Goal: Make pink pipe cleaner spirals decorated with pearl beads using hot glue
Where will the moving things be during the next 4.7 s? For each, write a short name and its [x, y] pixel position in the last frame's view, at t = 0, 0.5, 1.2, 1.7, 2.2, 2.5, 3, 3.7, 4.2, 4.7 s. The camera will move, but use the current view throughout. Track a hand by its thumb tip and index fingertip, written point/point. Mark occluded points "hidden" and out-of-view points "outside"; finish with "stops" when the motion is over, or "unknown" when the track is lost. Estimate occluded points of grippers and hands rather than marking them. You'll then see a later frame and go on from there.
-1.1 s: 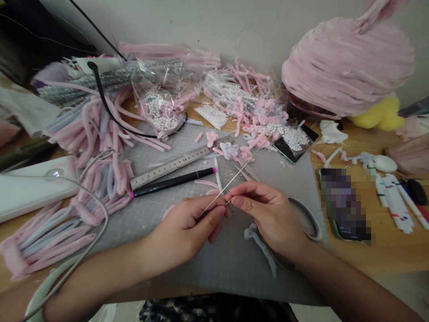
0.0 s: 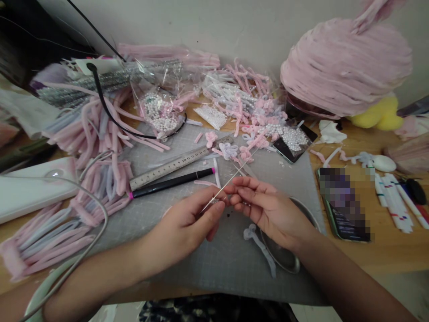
left hand: [224, 205]/[231, 206] [227, 209]/[231, 224] [229, 212]/[235, 228] [230, 212]/[231, 232] [231, 210]/[235, 221] [223, 201]/[230, 209] [223, 203]/[225, 218] [227, 209]/[228, 227] stops
right hand: [238, 189]/[235, 182] [234, 186]/[228, 189] [231, 193]/[223, 195] [230, 194]/[224, 196] [241, 181]/[230, 187] [238, 195]/[238, 181] [234, 190]/[228, 182] [236, 185]/[233, 180] [233, 191]/[230, 180] [234, 187]/[232, 182]

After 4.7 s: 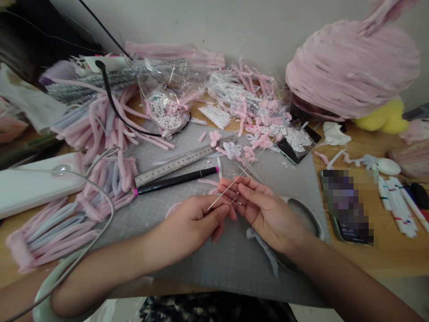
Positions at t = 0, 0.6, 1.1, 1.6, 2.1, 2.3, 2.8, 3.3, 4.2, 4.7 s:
left hand: [231, 207]/[233, 224] [234, 204]/[235, 224] [233, 207]/[238, 229] [232, 206]/[236, 229] [233, 208]/[238, 229] [234, 209]/[239, 230] [236, 211]/[242, 227] [234, 212]/[239, 227] [237, 208]/[244, 215] [238, 212]/[241, 222]
right hand: [238, 186]/[237, 181] [237, 192]/[237, 179] [238, 192]/[235, 177] [239, 190]/[236, 177] [242, 189]/[243, 176] [241, 189]/[241, 175] [240, 191]/[240, 179] [235, 193]/[231, 181] [246, 181]/[244, 170] [241, 201]/[244, 178]

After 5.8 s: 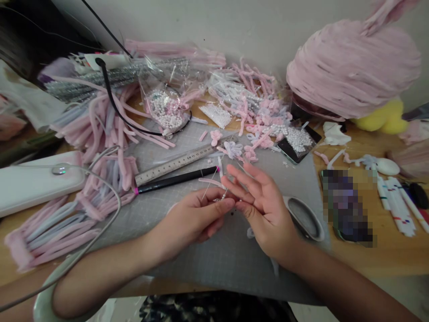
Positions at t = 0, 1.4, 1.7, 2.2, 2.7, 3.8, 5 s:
thin wire strung with pearl beads: [211, 186] [207, 187] [213, 188] [224, 195] [226, 199] [227, 202] [229, 203]
left hand: [238, 200]/[237, 210] [234, 198]/[229, 207] [229, 197]/[235, 211] [237, 212]/[235, 236] [237, 215]/[237, 244] [239, 222]/[240, 250] [235, 220]/[236, 241]
right hand: [241, 201]/[244, 168] [236, 205]/[232, 204] [240, 205]/[238, 203] [239, 209]/[231, 208] [240, 213]/[231, 212] [241, 219]/[237, 217] [242, 201]/[238, 187]

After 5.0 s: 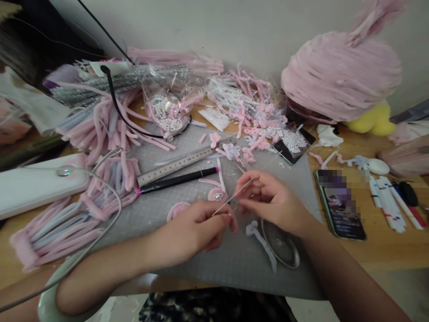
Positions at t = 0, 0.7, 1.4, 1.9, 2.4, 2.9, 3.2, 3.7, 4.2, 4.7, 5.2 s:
thin wire strung with pearl beads: [228, 201] [217, 188] [214, 187] [214, 189] [215, 189] [215, 188] [215, 188] [217, 189] stops
left hand: [234, 217]/[235, 237] [230, 195]/[227, 212] [230, 193]/[228, 208] [232, 196]/[230, 210] [232, 197]/[231, 212] [231, 198]/[230, 212] [231, 198]/[229, 214] [228, 197]/[232, 199] [227, 199]/[230, 207] [232, 198]/[229, 213] [233, 200]/[229, 216]
right hand: [240, 199]/[237, 186] [244, 183]/[241, 187] [239, 183]/[236, 187] [235, 187]/[233, 188] [234, 191]/[229, 190] [234, 190]/[228, 192] [234, 191]/[229, 195] [251, 173]/[245, 172] [246, 174]/[243, 178] [234, 197]/[229, 197] [235, 197]/[228, 199]

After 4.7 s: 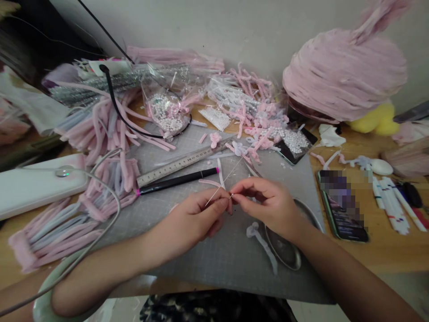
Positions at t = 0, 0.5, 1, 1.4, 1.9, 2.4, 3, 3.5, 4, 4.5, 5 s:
thin wire strung with pearl beads: [218, 191] [218, 192] [219, 191] [217, 205] [215, 214] [230, 172] [235, 176] [232, 189] [228, 192] [232, 193] [233, 203]
left hand: [232, 199]/[229, 215] [233, 201]/[230, 217] [231, 201]/[229, 217] [224, 204]/[229, 211] [223, 198]/[228, 205] [201, 163]/[221, 166] [215, 172]/[229, 168] [227, 180]/[239, 181] [239, 199]/[231, 201] [238, 203]/[236, 181] [236, 192]/[233, 207]
right hand: [234, 198]/[229, 198] [236, 199]/[228, 200] [237, 203]/[228, 202] [230, 202]/[224, 199] [226, 206]/[224, 210] [258, 168]/[258, 172] [262, 172]/[256, 172] [247, 182]/[247, 186] [245, 188]/[241, 191] [249, 184]/[241, 190] [245, 190]/[236, 191]

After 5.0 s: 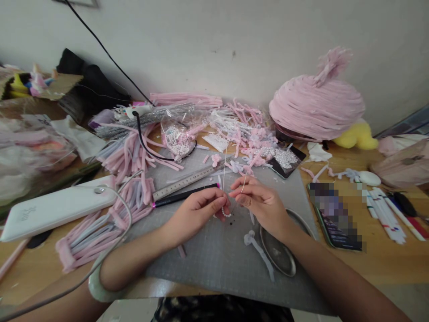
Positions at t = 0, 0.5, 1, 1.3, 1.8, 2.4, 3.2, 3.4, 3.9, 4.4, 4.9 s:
thin wire strung with pearl beads: [228, 207] [232, 210] [231, 214] [226, 207] [224, 203] [223, 202] [223, 205] [224, 207] [227, 209] [229, 204] [228, 199]
left hand: [230, 199]/[229, 212] [230, 207]/[229, 223] [230, 213]/[226, 228] [231, 202]/[230, 212] [233, 206]/[231, 212] [229, 210]/[232, 203] [228, 211]/[229, 209] [229, 212]/[229, 209] [235, 221]/[230, 212] [234, 212]/[228, 206] [231, 206]/[228, 200]
right hand: [236, 197]/[229, 198] [236, 193]/[232, 201] [230, 198]/[224, 201] [234, 195]/[227, 198] [230, 201]/[230, 201] [233, 200]/[229, 201] [232, 204]/[229, 207] [230, 205]/[227, 205] [232, 203]/[227, 203] [237, 201]/[235, 204] [237, 204]/[229, 191]

